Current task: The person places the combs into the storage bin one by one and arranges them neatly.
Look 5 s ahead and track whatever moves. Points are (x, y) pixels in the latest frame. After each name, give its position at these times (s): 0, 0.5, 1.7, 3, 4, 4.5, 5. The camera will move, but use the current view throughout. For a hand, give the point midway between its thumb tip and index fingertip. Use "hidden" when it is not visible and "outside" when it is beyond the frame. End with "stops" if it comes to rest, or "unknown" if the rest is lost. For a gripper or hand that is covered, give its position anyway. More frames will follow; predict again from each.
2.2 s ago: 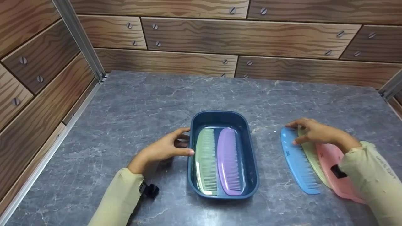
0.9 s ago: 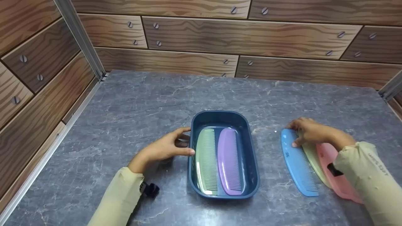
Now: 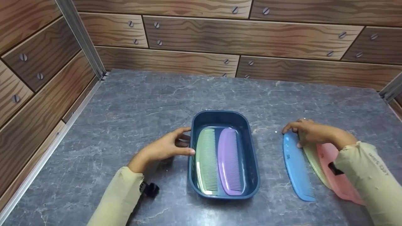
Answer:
blue comb: (296, 166) (291, 166) (287, 164) (293, 148) (272, 139) (253, 143) (242, 148)
right hand: (291, 143) (293, 143) (295, 139) (303, 120) (286, 110) (266, 113) (253, 119)

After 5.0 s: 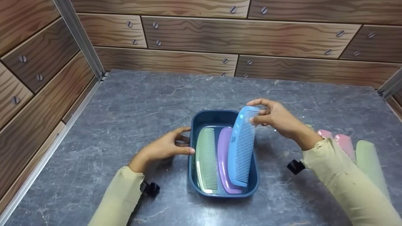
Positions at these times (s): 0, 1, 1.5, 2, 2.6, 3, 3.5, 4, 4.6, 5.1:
blue comb: (242, 146) (234, 153) (234, 153) (234, 154) (232, 159) stops
right hand: (252, 118) (242, 124) (241, 125) (242, 125) (243, 123) (247, 119) (262, 118) (286, 116) (309, 121) (319, 127)

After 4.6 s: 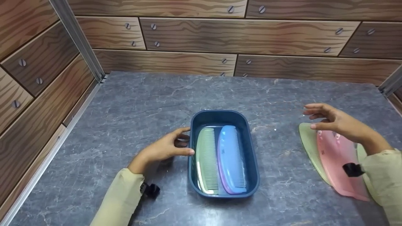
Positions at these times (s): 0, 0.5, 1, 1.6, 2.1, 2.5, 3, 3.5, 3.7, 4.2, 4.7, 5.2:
pink comb: (332, 161) (332, 161) (332, 161) (332, 161) (332, 162) (332, 164) (333, 162) (330, 157) (326, 152) (315, 140) (310, 131) (297, 129)
right hand: (309, 120) (320, 125) (325, 132) (324, 135) (325, 137) (325, 138) (327, 135) (327, 128) (326, 124) (325, 114) (327, 106) (315, 105)

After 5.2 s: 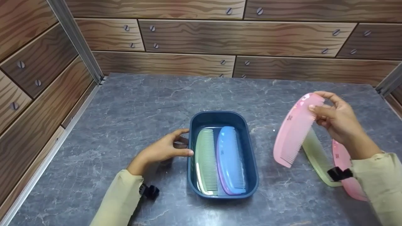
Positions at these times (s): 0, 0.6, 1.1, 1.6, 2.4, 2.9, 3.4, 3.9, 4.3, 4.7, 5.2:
pink comb: (295, 129) (275, 131) (257, 131) (236, 138) (215, 149) (210, 152) (209, 153) (208, 153) (208, 154) (206, 155) (208, 157)
right hand: (314, 105) (295, 105) (278, 105) (256, 111) (230, 120) (223, 124) (223, 125) (222, 126) stops

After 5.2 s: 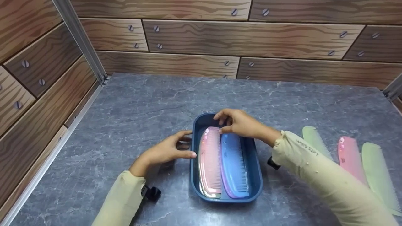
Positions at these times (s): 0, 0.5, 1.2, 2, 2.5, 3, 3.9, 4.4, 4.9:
light green comb: (315, 141) (315, 141) (315, 141) (315, 141) (315, 141) (315, 141) (329, 160) stops
right hand: (222, 129) (232, 122) (259, 113) (290, 120) (307, 125) (312, 130) (313, 136) stops

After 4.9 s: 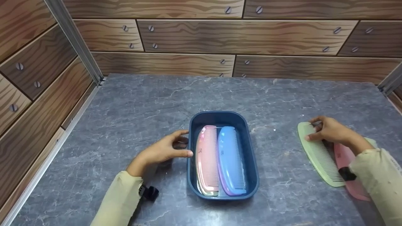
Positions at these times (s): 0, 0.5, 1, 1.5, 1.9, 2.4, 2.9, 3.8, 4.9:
light green comb: (318, 155) (317, 155) (318, 154) (312, 146) (307, 139) (293, 136) (271, 137) (240, 147) (237, 152)
right hand: (309, 132) (308, 131) (312, 127) (314, 119) (313, 113) (303, 109) (281, 108) (253, 118) (246, 125)

